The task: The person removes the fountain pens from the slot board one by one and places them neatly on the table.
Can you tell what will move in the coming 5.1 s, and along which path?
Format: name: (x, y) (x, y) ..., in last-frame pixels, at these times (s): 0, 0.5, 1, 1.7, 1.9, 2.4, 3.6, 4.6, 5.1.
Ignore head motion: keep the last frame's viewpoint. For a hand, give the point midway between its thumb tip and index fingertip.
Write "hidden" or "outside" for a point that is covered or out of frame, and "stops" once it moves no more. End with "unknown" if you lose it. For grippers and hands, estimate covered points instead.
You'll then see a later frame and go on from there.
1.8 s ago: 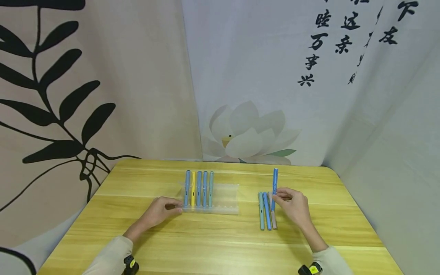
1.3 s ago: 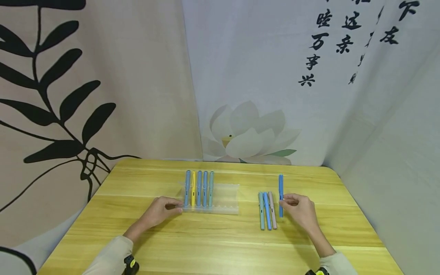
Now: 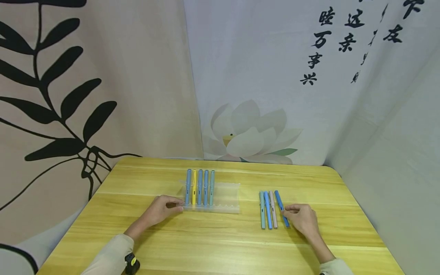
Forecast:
right hand: (279, 211) (277, 212) (275, 202) (255, 191) (248, 190) (231, 192) (208, 193) (208, 193) (211, 189)

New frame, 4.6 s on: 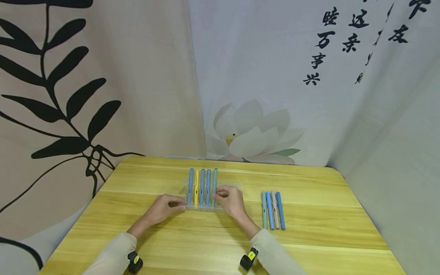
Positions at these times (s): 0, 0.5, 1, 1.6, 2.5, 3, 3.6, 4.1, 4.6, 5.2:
pale teal fountain pen: (214, 187) (218, 183) (225, 184) (243, 183) (268, 186) (277, 191) (286, 197) (287, 204) (287, 208) (286, 211)
right hand: (210, 193) (213, 188) (221, 188) (238, 189) (262, 192) (272, 196) (282, 201) (285, 208) (285, 213) (285, 214)

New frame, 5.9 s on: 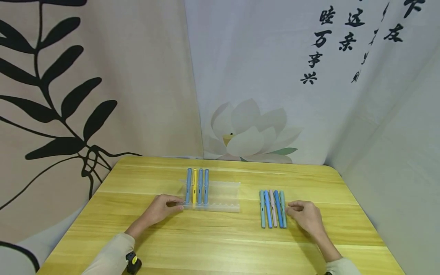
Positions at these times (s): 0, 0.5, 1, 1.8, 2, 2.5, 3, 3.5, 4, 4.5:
right hand: (282, 206) (269, 196) (253, 191) (224, 190) (218, 191) (208, 192) (202, 194) (202, 195) (202, 195) (203, 189)

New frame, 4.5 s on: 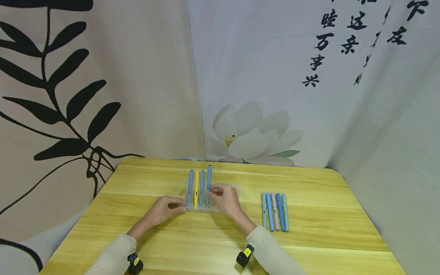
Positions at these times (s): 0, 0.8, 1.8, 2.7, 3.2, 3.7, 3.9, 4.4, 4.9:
light blue fountain pen: (209, 185) (223, 183) (253, 184) (274, 188) (287, 194) (292, 200) (293, 203) (295, 211) (294, 212)
right hand: (204, 191) (218, 188) (248, 189) (269, 195) (282, 199) (288, 205) (289, 208) (292, 215) (292, 216)

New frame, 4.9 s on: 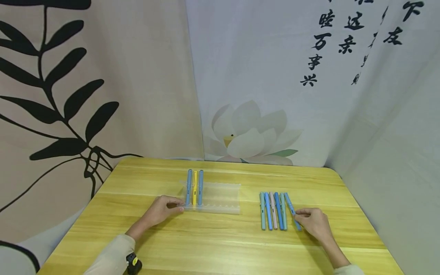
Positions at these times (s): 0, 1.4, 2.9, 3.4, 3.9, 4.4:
right hand: (290, 215) (276, 198) (218, 192) (206, 194) (198, 195) (195, 197)

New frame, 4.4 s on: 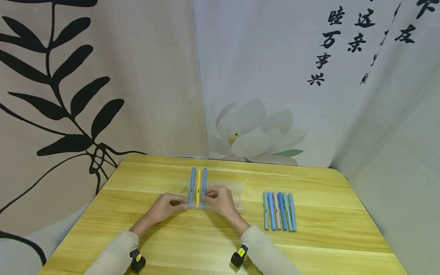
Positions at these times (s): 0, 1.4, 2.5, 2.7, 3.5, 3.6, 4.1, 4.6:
light blue fountain pen: (204, 186) (212, 181) (240, 182) (247, 183) (272, 186) (276, 188) (289, 192) (300, 198)
right hand: (199, 196) (208, 187) (235, 188) (242, 189) (266, 193) (270, 194) (284, 198) (294, 204)

